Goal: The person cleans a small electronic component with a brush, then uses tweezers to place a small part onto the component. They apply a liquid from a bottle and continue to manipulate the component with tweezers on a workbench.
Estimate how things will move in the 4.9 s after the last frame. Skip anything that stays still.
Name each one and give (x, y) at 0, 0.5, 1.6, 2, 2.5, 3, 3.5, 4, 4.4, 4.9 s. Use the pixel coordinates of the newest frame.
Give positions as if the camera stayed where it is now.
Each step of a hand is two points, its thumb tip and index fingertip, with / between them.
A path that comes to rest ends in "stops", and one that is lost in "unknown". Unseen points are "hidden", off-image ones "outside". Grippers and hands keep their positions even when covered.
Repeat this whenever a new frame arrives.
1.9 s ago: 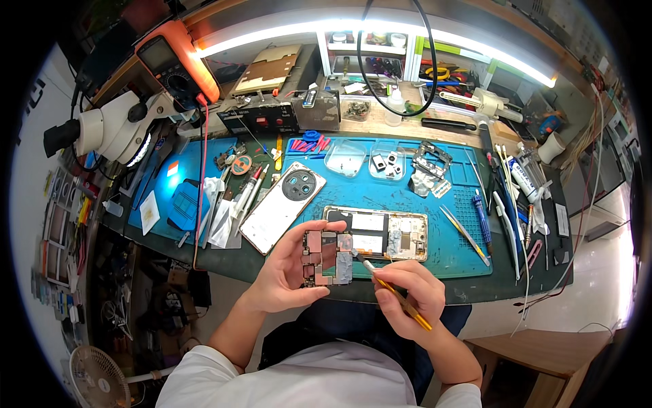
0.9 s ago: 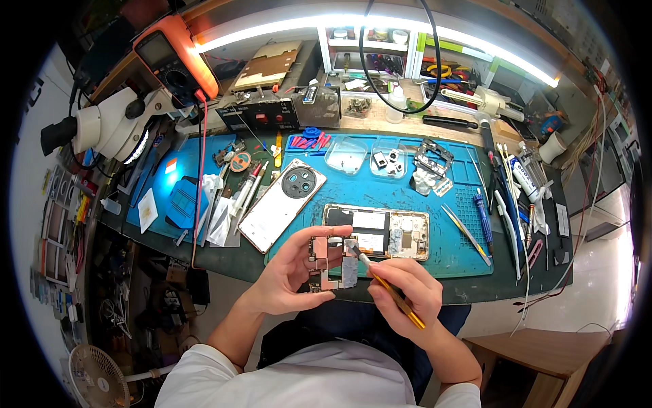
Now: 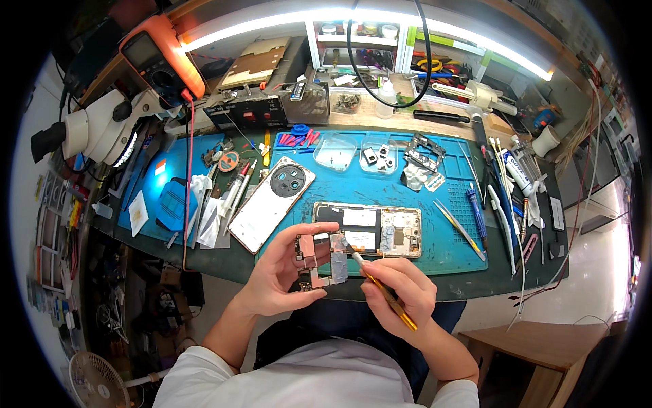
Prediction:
phone circuit board: (322, 260) (321, 261) (322, 261) (323, 264) (323, 264) (325, 261) (325, 255) (320, 246) stops
gold-handled scraper knife: (385, 291) (385, 299) (429, 253) (425, 251) (425, 250) (432, 249) (439, 248) (392, 305) (390, 305) (386, 302)
left hand: (323, 299)/(320, 226) (321, 299)/(318, 224) (324, 303)/(319, 224) (324, 307)/(320, 228) (325, 305)/(320, 228) (324, 302)/(319, 225) (326, 296)/(318, 218) (327, 284)/(311, 210) stops
right hand: (363, 284)/(366, 263) (363, 292)/(366, 274) (422, 260)/(421, 238) stops

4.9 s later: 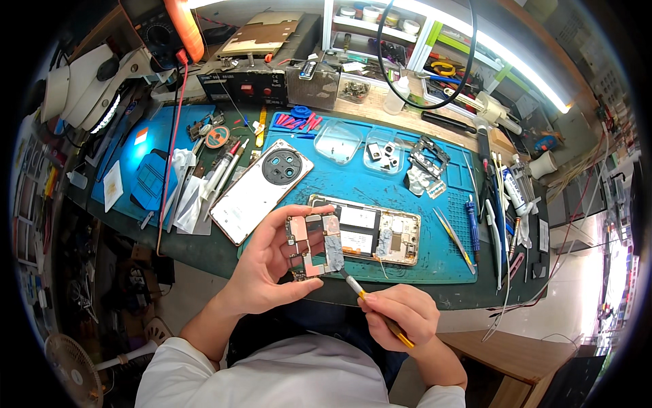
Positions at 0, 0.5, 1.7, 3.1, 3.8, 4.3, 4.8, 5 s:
phone circuit board: (315, 246) (319, 249) (319, 248) (315, 246) (317, 254) (320, 259) stops
left hand: (319, 288)/(307, 206) (322, 290)/(314, 211) (324, 290)/(315, 212) (319, 287)/(307, 207) (318, 294)/(317, 216) (319, 297)/(321, 221) stops

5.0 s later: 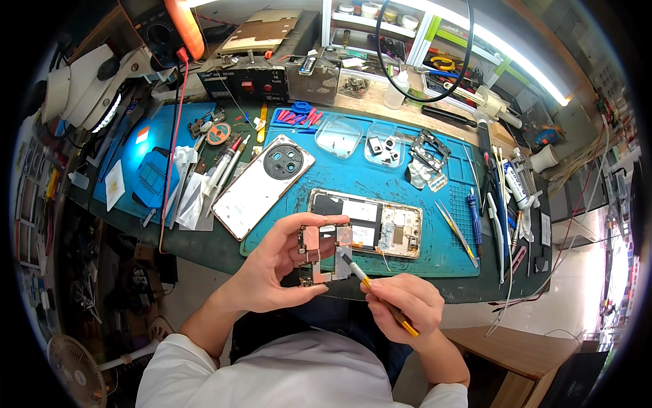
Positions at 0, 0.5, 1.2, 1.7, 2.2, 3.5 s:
phone circuit board: (325, 254) (322, 246) (320, 244) (319, 241) (322, 247) (322, 246)
left hand: (323, 295)/(324, 216) (323, 287)/(321, 207) (322, 286)/(315, 203) (322, 283)/(315, 203) (323, 288)/(321, 210) (321, 291)/(318, 205)

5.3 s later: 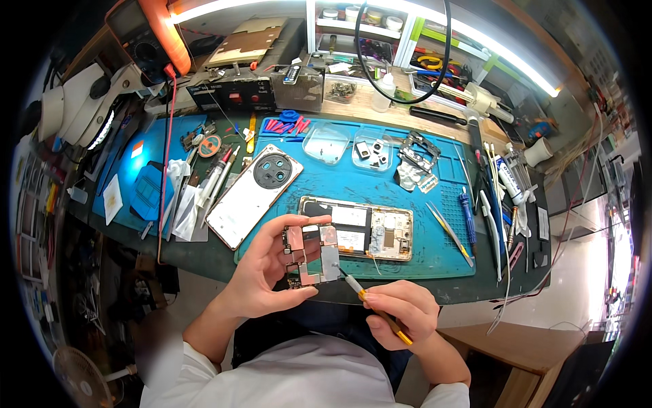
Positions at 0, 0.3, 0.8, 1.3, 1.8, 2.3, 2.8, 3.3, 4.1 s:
left hand: (314, 299)/(306, 214) (315, 299)/(306, 215) (315, 294)/(313, 218) (314, 295)/(309, 216) (311, 296)/(305, 217) (315, 296)/(309, 217) (317, 298)/(308, 213) (315, 299)/(309, 215) (304, 284)/(317, 212)

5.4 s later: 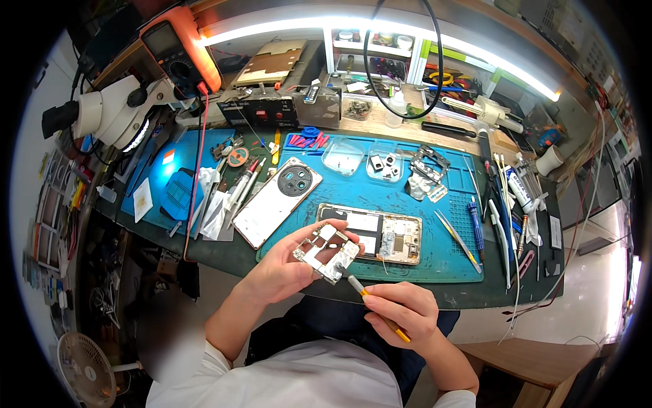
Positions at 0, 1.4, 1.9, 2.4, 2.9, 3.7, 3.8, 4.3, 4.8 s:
phone circuit board: (328, 253) (326, 252) (326, 254) (328, 256) (328, 253) (337, 256) (338, 256) (338, 250) (358, 250)
gold-handled scraper knife: (377, 307) (376, 307) (379, 306) (384, 309) (393, 307) (478, 215) (477, 183) (458, 176) (458, 176)
metal tweezers with yellow band: (458, 241) (458, 241) (458, 241) (458, 241) (458, 241) (458, 241) (458, 241) (451, 235) (422, 313)
left hand: (316, 271)/(344, 223) (320, 272)/(342, 220) (327, 268)/(340, 223) (316, 276)/(344, 224) (314, 278)/(344, 222) (330, 290)/(338, 215) (333, 289)/(337, 216) (339, 285)/(335, 215) (359, 283)/(352, 220)
right hand: (363, 313)/(364, 298) (365, 313)/(363, 298) (371, 311)/(366, 298) (379, 313)/(371, 302) (380, 316)/(379, 299) (471, 232)/(471, 215) (473, 199)/(470, 189) (458, 225)/(463, 206) (422, 289)/(425, 265)

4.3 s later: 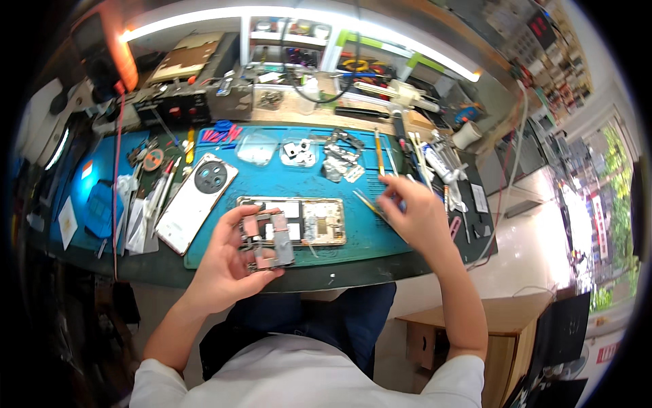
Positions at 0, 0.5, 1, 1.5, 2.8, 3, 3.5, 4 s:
phone circuit board: (266, 241) (285, 238) (291, 243) (291, 243) (290, 244) (291, 243) (287, 241) hidden
metal tweezers with yellow band: (377, 211) (354, 292) (343, 296) (353, 286) (344, 290) (341, 291) (340, 287) (332, 294)
left hand: (273, 277)/(257, 206) (293, 271)/(275, 209) (298, 276)/(278, 216) (300, 274)/(280, 219) (299, 274)/(279, 220) (299, 274)/(279, 221) (300, 274)/(272, 215) unknown
right hand: (382, 202)/(385, 183) (357, 267)/(356, 243) (332, 282)/(334, 267) (337, 275)/(338, 267) (329, 276)/(329, 270) (328, 274)/(326, 269) (325, 270)/(330, 263) (321, 268)/(326, 264)

